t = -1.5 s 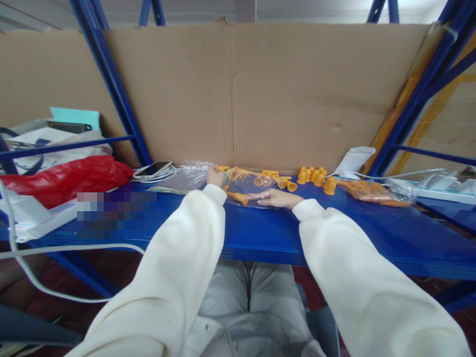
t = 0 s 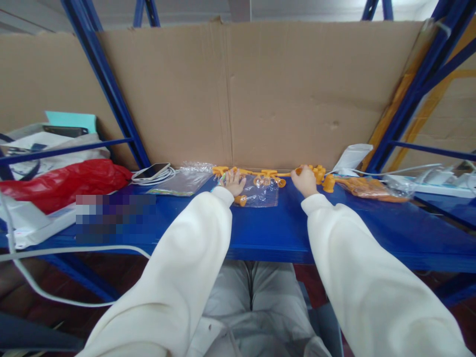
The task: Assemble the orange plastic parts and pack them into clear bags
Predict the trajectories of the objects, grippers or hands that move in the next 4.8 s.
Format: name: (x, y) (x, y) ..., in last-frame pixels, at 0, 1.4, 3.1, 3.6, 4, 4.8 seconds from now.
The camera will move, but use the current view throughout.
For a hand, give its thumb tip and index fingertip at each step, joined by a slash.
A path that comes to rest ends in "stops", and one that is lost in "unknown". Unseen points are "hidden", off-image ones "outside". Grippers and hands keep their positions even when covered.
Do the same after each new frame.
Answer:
orange plastic horn-shaped part: (241, 200) (241, 200) (249, 203) (253, 201) stops
orange plastic horn-shaped part: (297, 173) (262, 192) (260, 191) (258, 188) stops
right hand: (294, 172)/(295, 170) (263, 193)/(260, 191) (264, 196)/(265, 195) (259, 192)/(260, 187) (262, 190)/(266, 186) (259, 191)/(268, 195)

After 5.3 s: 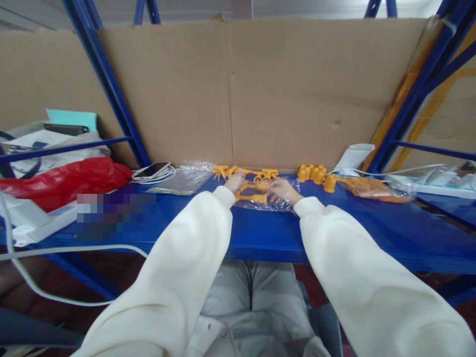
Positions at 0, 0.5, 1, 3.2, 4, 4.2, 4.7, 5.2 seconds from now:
orange plastic horn-shaped part: hidden hidden hidden (282, 186) (298, 169) (294, 172) (288, 162) (286, 191)
right hand: (260, 188)/(266, 191) (260, 193)/(264, 196) (264, 202)/(260, 198) (279, 192)/(272, 186) (291, 160)/(291, 161) (284, 168)/(284, 166) (289, 170)/(289, 174) (291, 197)/(293, 195)

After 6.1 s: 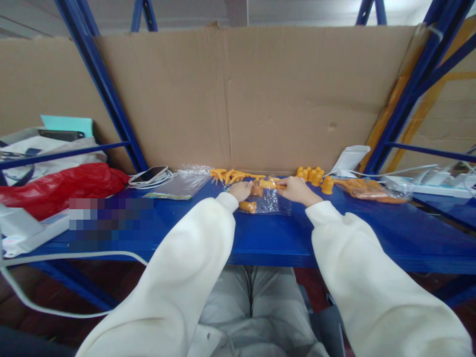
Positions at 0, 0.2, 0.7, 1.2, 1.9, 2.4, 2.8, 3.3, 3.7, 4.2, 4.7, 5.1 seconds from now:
orange plastic horn-shaped part: (248, 207) (248, 207) (248, 207) (248, 207) (249, 205) (253, 203) (256, 203) (257, 203) (258, 201) (264, 202) stops
orange plastic horn-shaped part: (257, 191) (257, 191) (257, 191) (257, 191) (257, 192) (258, 191) hidden hidden hidden (269, 192) stops
left hand: (252, 181)/(251, 189) (251, 181)/(250, 187) (245, 183)/(247, 189) (254, 183)/(257, 186) (253, 179)/(255, 183) (255, 176)/(256, 180) (258, 177)/(259, 181) (259, 176)/(261, 179) (255, 181)/(256, 173) (260, 187)/(261, 185) (262, 189)/(263, 186) (261, 190)/(260, 182)
right hand: (278, 188)/(274, 189) (278, 189)/(275, 190) (280, 190)/(277, 192) (280, 191)/(277, 193) (278, 188)/(274, 185) (271, 189)/(265, 188) (271, 188)/(264, 183) (267, 188)/(264, 186) (272, 186)/(269, 186) (281, 188)/(275, 188) (276, 194)/(266, 194) (278, 192)/(276, 185)

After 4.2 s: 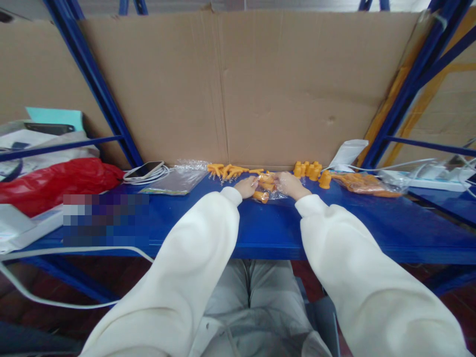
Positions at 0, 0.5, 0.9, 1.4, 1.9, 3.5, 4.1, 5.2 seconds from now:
orange plastic horn-shaped part: (260, 196) (260, 199) (258, 198) (257, 196) (252, 197) (250, 194) (249, 194) (246, 195)
orange plastic horn-shaped part: (264, 186) (264, 188) (262, 188) (260, 185) (256, 186) stops
left hand: (257, 182)/(257, 180) (258, 184)/(259, 180) (257, 185)/(256, 177) (257, 185)/(251, 174) (252, 177)/(255, 174) (254, 175)/(256, 176) (249, 179)/(251, 173) (246, 183)/(247, 178)
right hand: (277, 182)/(272, 182) (273, 189)/(262, 189) (274, 187)/(272, 180) (271, 189)/(273, 187) (272, 188)/(274, 184) (262, 184)/(265, 182) (262, 184)/(264, 181) (282, 180)/(281, 177)

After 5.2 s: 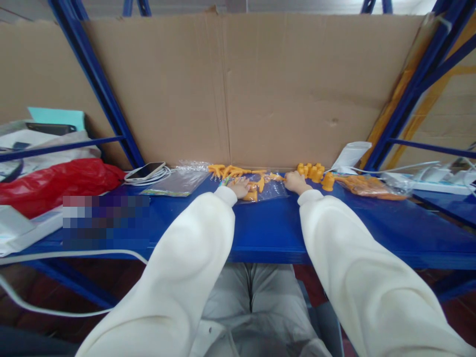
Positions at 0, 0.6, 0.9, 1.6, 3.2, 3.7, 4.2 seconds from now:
orange plastic horn-shaped part: (280, 178) (286, 174) (277, 187) (258, 187) (255, 189) stops
left hand: (249, 185)/(250, 179) (250, 185)/(251, 176) (251, 188)/(250, 187) (239, 181)/(244, 181) unknown
right hand: (285, 182)/(284, 179) (293, 175)/(292, 175) (286, 188)/(286, 188) (270, 191)/(269, 191) (263, 191)/(266, 188) (261, 191)/(261, 187) (261, 192)/(264, 189)

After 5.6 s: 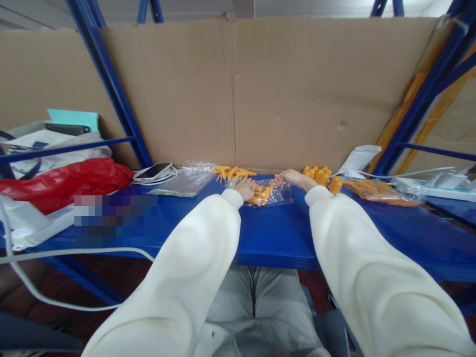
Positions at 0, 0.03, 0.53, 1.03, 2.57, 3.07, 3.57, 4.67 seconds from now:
orange plastic horn-shaped part: (277, 179) (278, 180) (281, 177) (283, 181) (277, 190) (277, 191) (276, 192) (267, 191)
right hand: (276, 179)/(271, 180) (277, 179)/(271, 180) (284, 185)/(276, 180) (282, 183)/(285, 184) (279, 195)/(282, 195) unknown

